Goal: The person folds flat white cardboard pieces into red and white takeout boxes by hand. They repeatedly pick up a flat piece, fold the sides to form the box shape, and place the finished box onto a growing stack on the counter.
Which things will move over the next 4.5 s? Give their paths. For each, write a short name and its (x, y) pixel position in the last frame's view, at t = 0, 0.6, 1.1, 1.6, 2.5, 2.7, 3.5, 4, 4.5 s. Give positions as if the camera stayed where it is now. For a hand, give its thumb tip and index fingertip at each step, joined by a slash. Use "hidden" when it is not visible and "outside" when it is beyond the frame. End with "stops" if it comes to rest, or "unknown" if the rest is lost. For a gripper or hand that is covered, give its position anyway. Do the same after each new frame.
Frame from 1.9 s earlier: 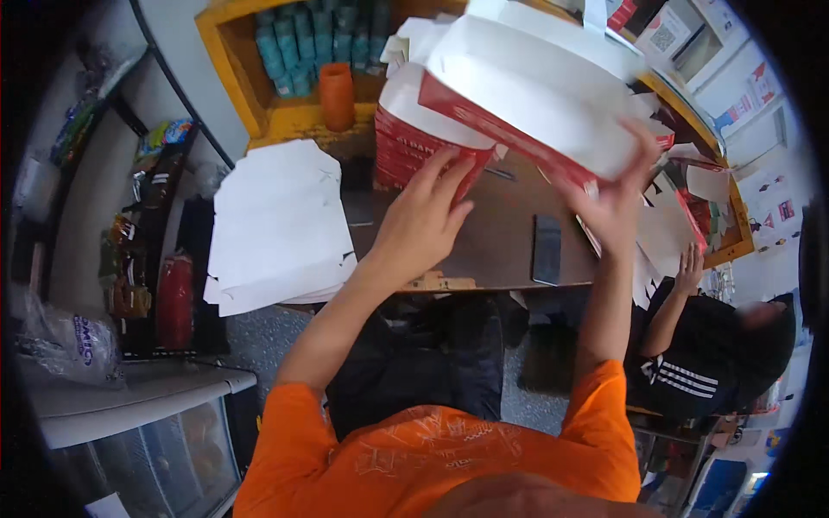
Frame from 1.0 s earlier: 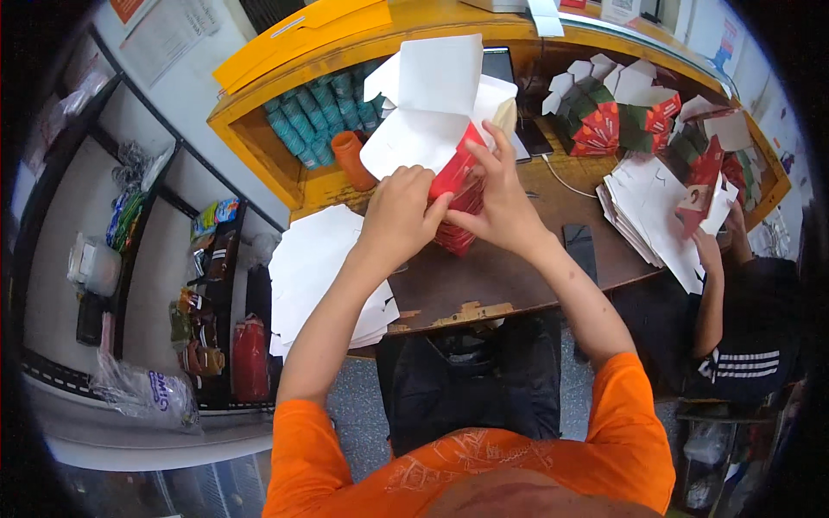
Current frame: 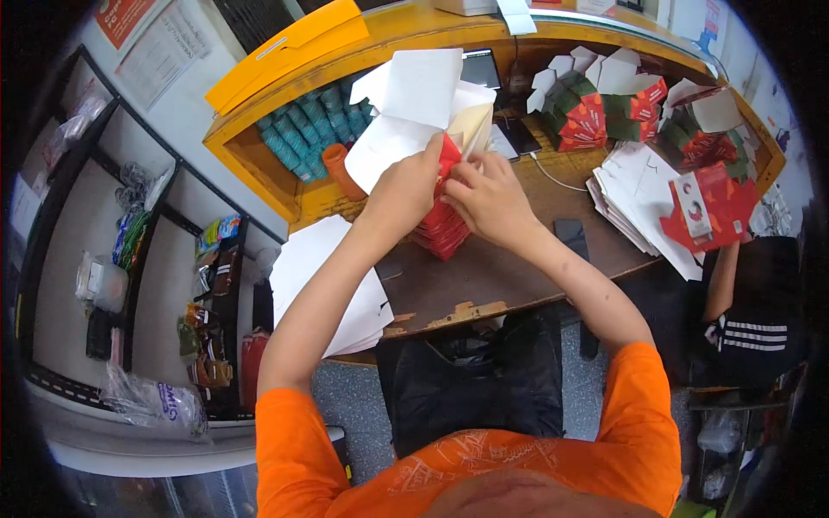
red and white takeout box: (402, 142) (416, 155) stops
red and white takeout box: (311, 269) (311, 269) (328, 281) (307, 248) (441, 382) (432, 383) (460, 372) (447, 367) (464, 346)
left hand: (439, 170)/(437, 136) (397, 140)/(391, 125) (351, 352)/(342, 312) (290, 292)/(293, 298) (481, 358)/(482, 359) (476, 365)/(477, 366) (460, 408)/(476, 387) (464, 410)/(473, 391) (463, 340)/(459, 340)
right hand: (448, 199)/(452, 186) (454, 195)/(446, 165) (443, 259)/(473, 217) (467, 331)/(475, 317) (516, 364)/(515, 357) (503, 371)/(505, 366) (507, 320)/(498, 326) (492, 351)/(494, 360) (494, 343)/(497, 336)

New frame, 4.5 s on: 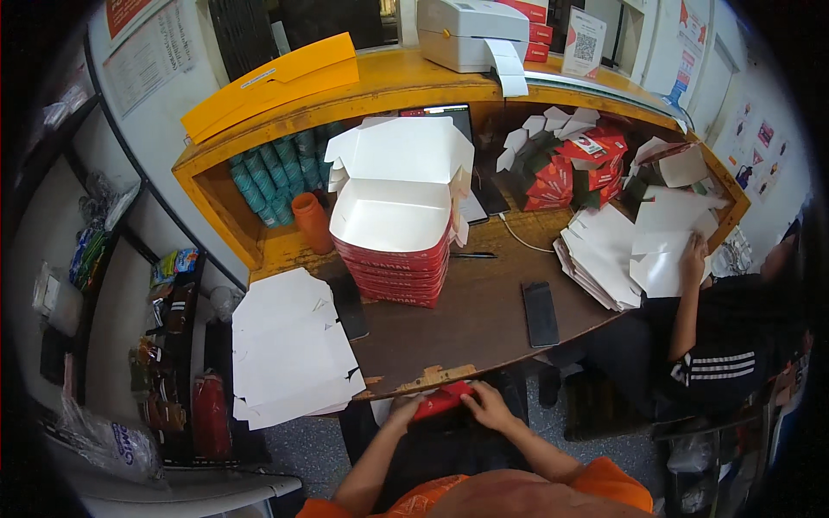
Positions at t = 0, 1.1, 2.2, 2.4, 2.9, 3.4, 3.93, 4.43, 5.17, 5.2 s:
red and white takeout box: (430, 404) (445, 397) (438, 410) (436, 409) (435, 409) (436, 407) (427, 397) (450, 410) (433, 421) (433, 420)
left hand: (427, 398)/(422, 397) (450, 409)/(433, 384) (443, 429)/(435, 392) (439, 428)/(428, 394) (441, 429)/(435, 399) (440, 424)/(434, 397) (385, 391)/(381, 382) (451, 422)/(442, 422) (431, 416)/(421, 430) (429, 415)/(421, 429)
right hand: (461, 401)/(463, 395) (449, 388)/(445, 385) (440, 394)/(438, 381) (439, 393)/(432, 388) (440, 393)/(436, 390) (438, 391)/(435, 385) (460, 380)/(457, 377) (474, 395)/(470, 390) (444, 417)/(442, 405) (445, 416)/(443, 405)

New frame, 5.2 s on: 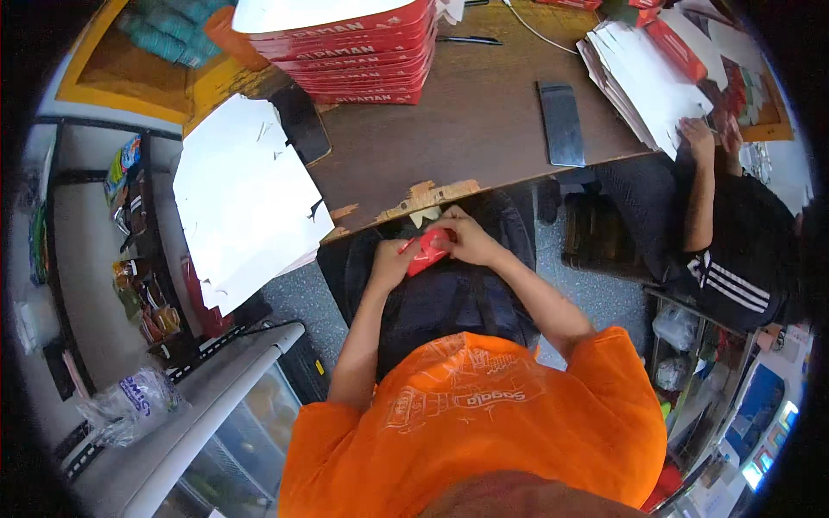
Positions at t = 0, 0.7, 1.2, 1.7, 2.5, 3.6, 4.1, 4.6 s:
red and white takeout box: (426, 247) (423, 245) (425, 226) (427, 241) (437, 261) (436, 287) (441, 294) (449, 296)
left hand: (421, 240)/(413, 257) (422, 237)/(421, 241) (387, 212)/(386, 211) (397, 224)/(386, 218) (395, 253)/(386, 225) (372, 246)/(378, 250) (381, 253)/(388, 259) (398, 251)/(405, 247)
right hand: (439, 241)/(436, 226) (421, 237)/(422, 237) (451, 214)/(441, 197) (461, 225)/(453, 203) (468, 211)/(459, 221) (461, 229)/(444, 226) (450, 245)/(442, 247) (435, 257)/(440, 254)

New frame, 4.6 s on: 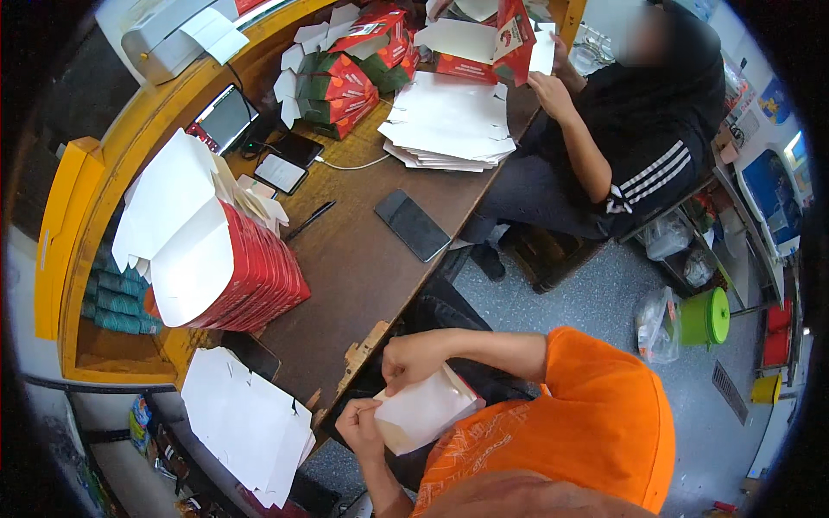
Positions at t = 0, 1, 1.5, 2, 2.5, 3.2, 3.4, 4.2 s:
red and white takeout box: (425, 409) (390, 417) (378, 374) (355, 376) (240, 192) (171, 259) stops
left hand: (366, 404)/(371, 397) (335, 423)/(357, 402) (335, 418)/(345, 394) (312, 409)/(318, 388) (212, 313)/(198, 295) (220, 299)/(194, 300) (218, 300)/(202, 311) (206, 278)/(184, 234)
right hand: (391, 392)/(397, 386) (401, 404)/(389, 402) (411, 362)/(395, 340) (436, 406)/(377, 338) (329, 292)/(322, 154) (215, 300)/(170, 259) (231, 294)/(196, 255) (239, 270)/(219, 273)

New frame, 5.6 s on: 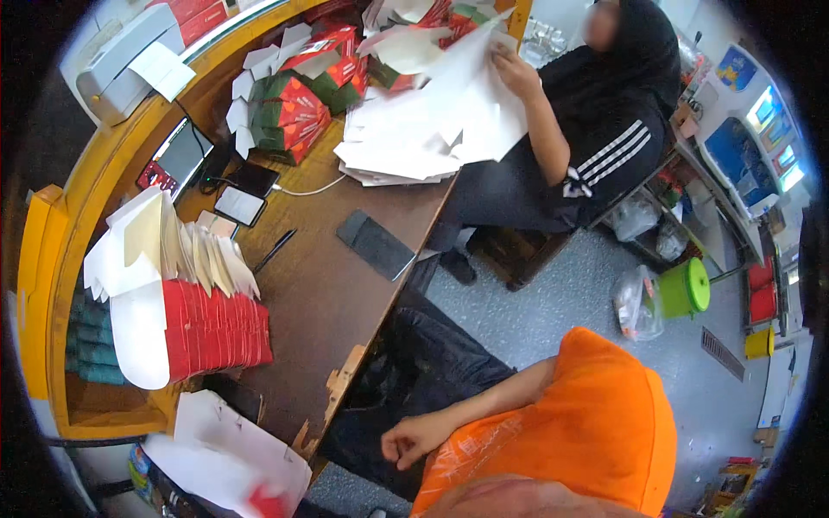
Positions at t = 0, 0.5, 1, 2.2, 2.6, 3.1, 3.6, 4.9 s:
red and white takeout box: (220, 477) (369, 459) (380, 427) (382, 424) (377, 431) (363, 438) (361, 416) (373, 372)
left hand: (249, 501)/(246, 496) (375, 404)/(406, 415) (387, 379)/(391, 377) (393, 381)/(396, 378) (388, 385)/(388, 382) (391, 395)/(390, 388) (400, 433)/(387, 407) (385, 380)/(359, 371)
right hand: (403, 469)/(389, 461) (417, 418)/(394, 408) (417, 368)/(408, 361) (421, 370)/(408, 370) (408, 378)/(411, 373) (393, 390)/(405, 386) (381, 348)/(383, 357) (373, 364)/(369, 359)

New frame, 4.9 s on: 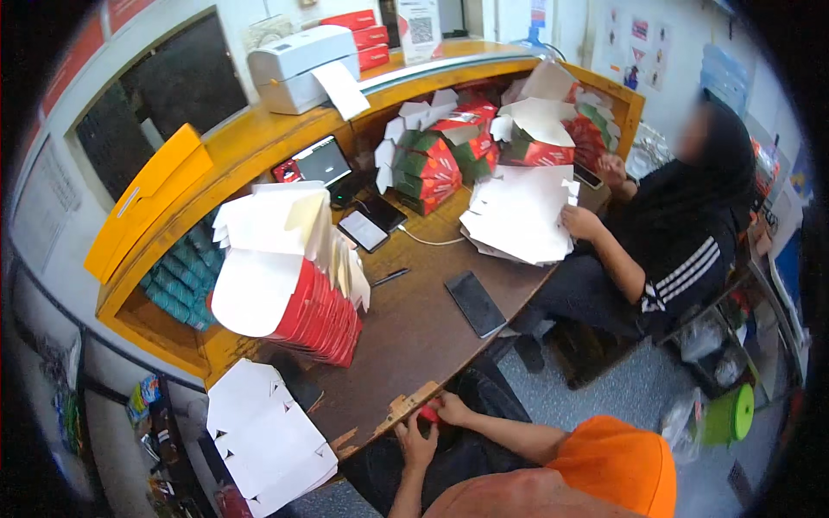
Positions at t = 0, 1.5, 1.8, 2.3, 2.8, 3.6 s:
red and white takeout box: (427, 414) (426, 432) (420, 431) (417, 426) (414, 419) (436, 437)
left hand: (434, 425)/(415, 410) (443, 446)/(416, 424) (435, 446)/(403, 424) (429, 437)/(397, 420) (380, 422)/(381, 412) (430, 444)/(427, 459)
right hand: (428, 410)/(426, 404) (416, 417)/(418, 415) (412, 421)/(416, 423) (405, 420)/(404, 414) (437, 388)/(434, 390) (439, 438)/(424, 428)

